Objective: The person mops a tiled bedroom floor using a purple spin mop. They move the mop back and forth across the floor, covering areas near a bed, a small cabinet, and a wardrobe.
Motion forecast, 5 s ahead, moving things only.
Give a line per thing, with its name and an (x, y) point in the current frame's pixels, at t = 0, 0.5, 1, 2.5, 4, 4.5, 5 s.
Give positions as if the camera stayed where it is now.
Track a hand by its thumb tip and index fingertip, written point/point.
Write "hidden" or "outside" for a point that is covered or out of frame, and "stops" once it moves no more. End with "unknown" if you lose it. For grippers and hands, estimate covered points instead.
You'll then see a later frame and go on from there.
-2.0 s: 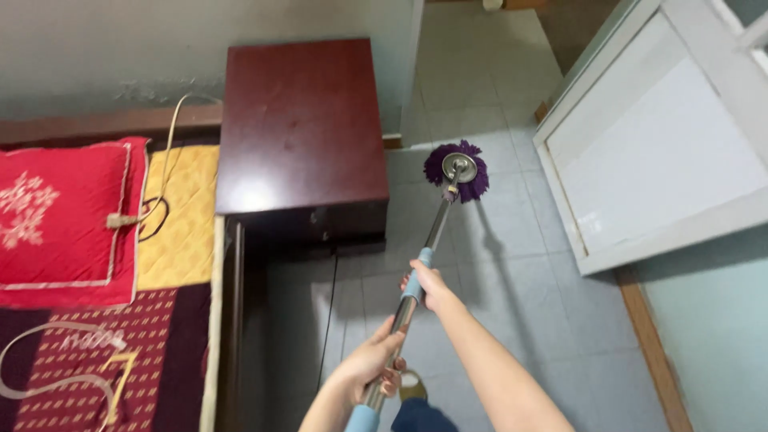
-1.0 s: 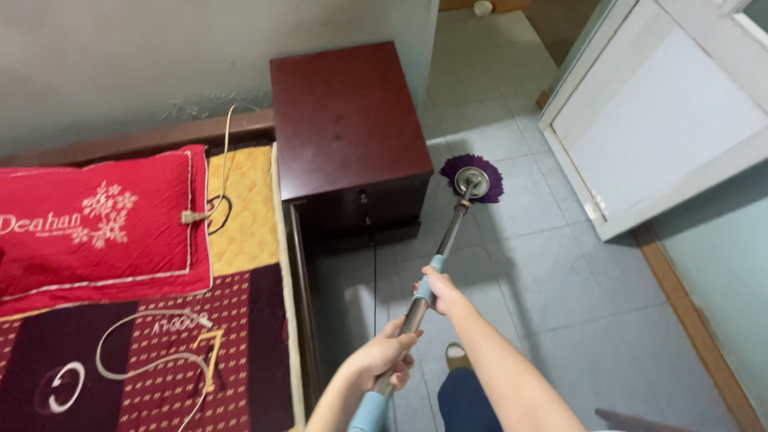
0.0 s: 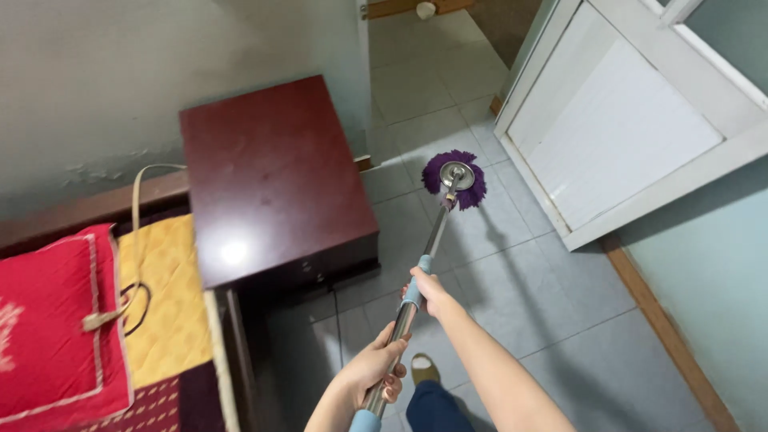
purple spin mop with metal handle: (427, 256) (473, 171) (466, 183) (446, 297) (409, 411) (450, 358) (502, 289)
left hand: (404, 340)/(412, 334) (465, 225)/(456, 226) (457, 239)/(447, 238) (407, 394)/(412, 379) outside outside (483, 380)/(486, 370)
right hand: (411, 273)/(412, 280) (457, 197)/(458, 204) (452, 204)/(451, 214) (422, 297)/(421, 304) (393, 390)/(385, 398) (428, 351)/(422, 359) (477, 296)/(471, 304)

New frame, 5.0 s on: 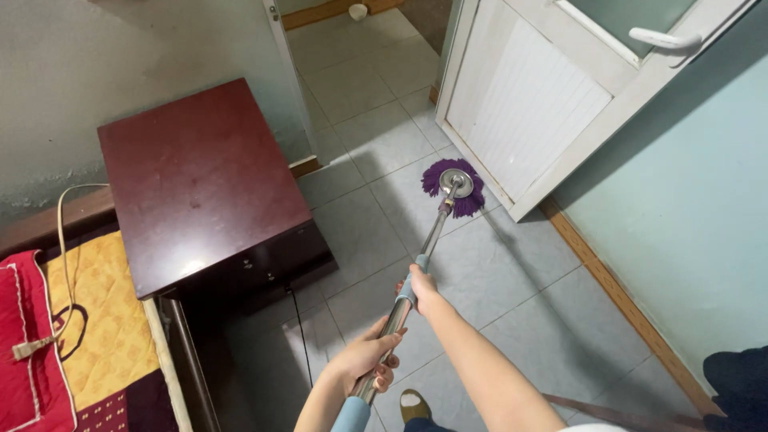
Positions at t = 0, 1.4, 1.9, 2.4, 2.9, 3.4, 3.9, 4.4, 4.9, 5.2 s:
purple spin mop with metal handle: (425, 254) outside (410, 337) (426, 326) (331, 428) outside (437, 379) (498, 313) (469, 334) (388, 375)
left hand: (399, 335)/(406, 327) outside outside outside/(397, 424) outside outside outside (455, 412)/(450, 367) outside/(406, 395) outside
right hand: (412, 267)/(408, 276) outside (384, 338)/(385, 343) (405, 333)/(407, 337) (318, 395)/(323, 401) (321, 428)/(321, 430) (417, 356)/(418, 360) (471, 305)/(472, 309) (447, 323)/(450, 329) (378, 354)/(379, 354)

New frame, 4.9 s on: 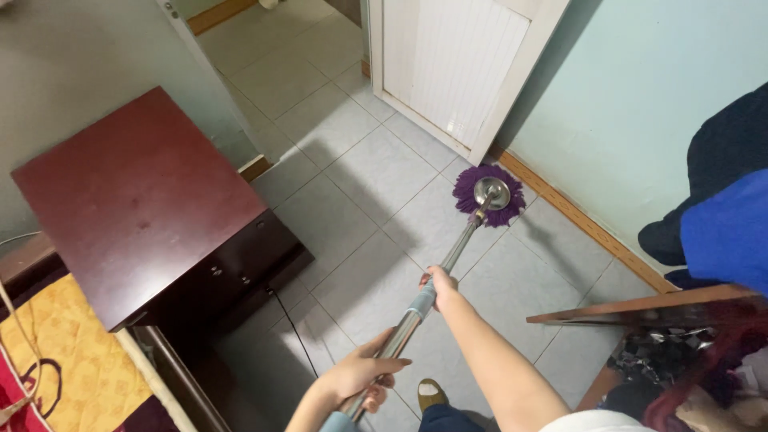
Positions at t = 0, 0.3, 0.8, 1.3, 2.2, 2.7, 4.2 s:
purple spin mop with metal handle: (445, 268) (379, 321) (387, 297) (445, 212) (343, 200) (419, 162) (440, 48)
left hand: (406, 366)/(398, 331) outside/(310, 414) (304, 396)/(323, 360) (377, 255)/(388, 247) (221, 211)/(249, 213) (329, 141)/(348, 151) outside
right hand: (426, 269)/(430, 274) (368, 312)/(369, 312) (381, 290)/(383, 294) (431, 225)/(429, 227) (347, 213)/(346, 214) (414, 181)/(414, 182) (435, 79)/(432, 81)

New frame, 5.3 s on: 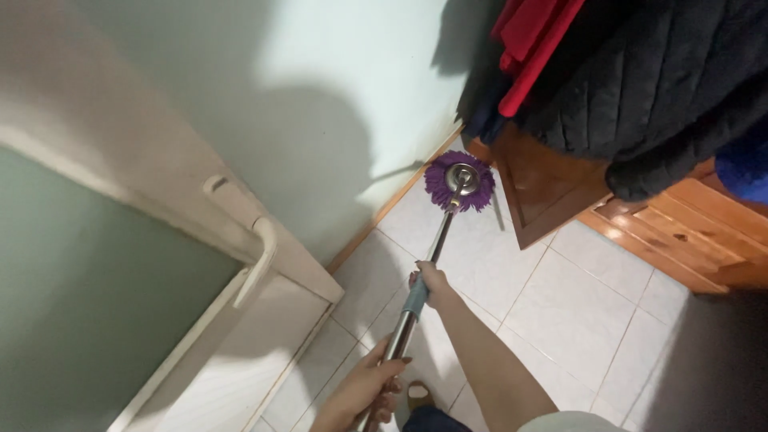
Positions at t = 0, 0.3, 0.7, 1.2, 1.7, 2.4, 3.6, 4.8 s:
purple spin mop with metal handle: (432, 263) (384, 331) (352, 414) (419, 330) (456, 272) (356, 384) (429, 295) (432, 254)
left hand: (408, 361)/(408, 338) outside outside outside/(375, 418) (425, 370)/(431, 352) outside (395, 400)/(391, 396) (414, 350)/(415, 334)
right hand: (415, 261)/(416, 269) (372, 317)/(374, 324) (343, 388)/(345, 397) (401, 324)/(402, 330) (442, 274)/(437, 289) (347, 372)/(342, 381) (410, 303)/(409, 307) (414, 269)/(417, 276)

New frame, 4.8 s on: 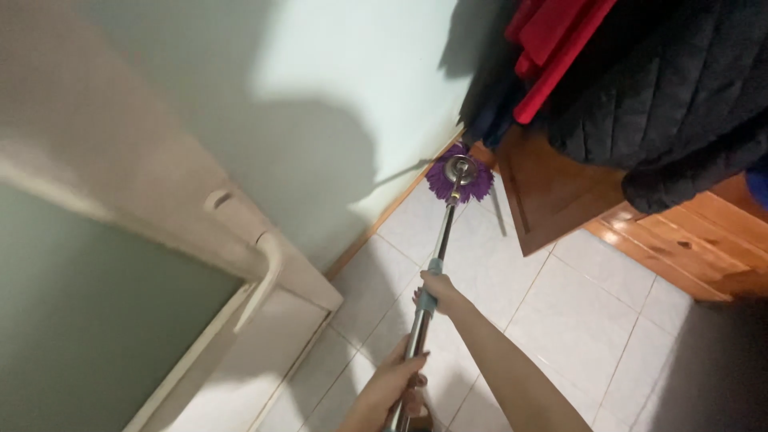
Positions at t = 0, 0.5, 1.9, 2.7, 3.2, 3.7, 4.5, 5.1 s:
purple spin mop with metal handle: (438, 258) (426, 286) (444, 262) (375, 392) (418, 358) (470, 285) outside (398, 369)
left hand: (422, 360)/(422, 342) (406, 399)/(404, 376) (429, 368)/(424, 361) outside outside (444, 388)/(444, 375) outside outside
right hand: (418, 273)/(421, 280) (409, 297)/(412, 303) (424, 265)/(425, 274) (364, 367)/(366, 377) (401, 343)/(402, 352) (450, 285)/(449, 293) (329, 416)/(327, 423) (387, 353)/(388, 361)

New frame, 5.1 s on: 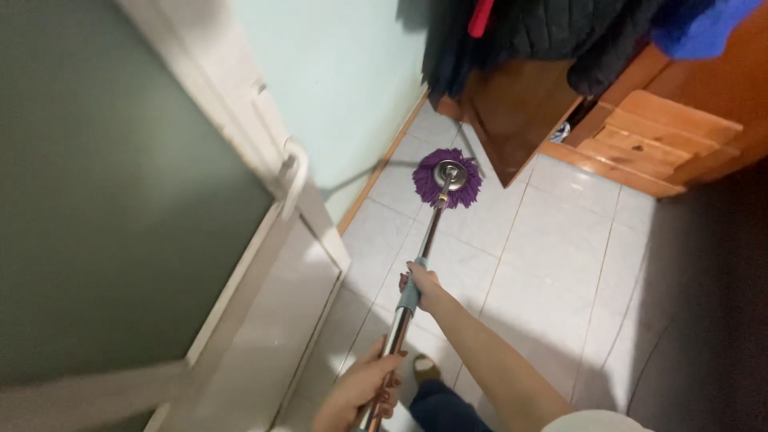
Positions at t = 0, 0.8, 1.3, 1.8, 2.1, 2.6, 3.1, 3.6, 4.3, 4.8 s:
purple spin mop with metal handle: (421, 258) (425, 237) (362, 377) (410, 328) (453, 259) (466, 245) (431, 350) (463, 362) (562, 269) (534, 334)
left hand: (403, 357)/(405, 354) (401, 329)/(406, 325) outside outside (430, 351)/(435, 347) (449, 329)/(447, 324) outside outside (582, 362)/(558, 344) outside
right hand: (407, 263)/(410, 271) (412, 246)/(415, 254) (353, 364)/(353, 370) (397, 322)/(399, 329) (435, 266)/(436, 274) (447, 254)/(446, 263) (415, 342)/(411, 349) (440, 345)/(437, 349) (527, 272)/(526, 280) (497, 326)/(496, 331)

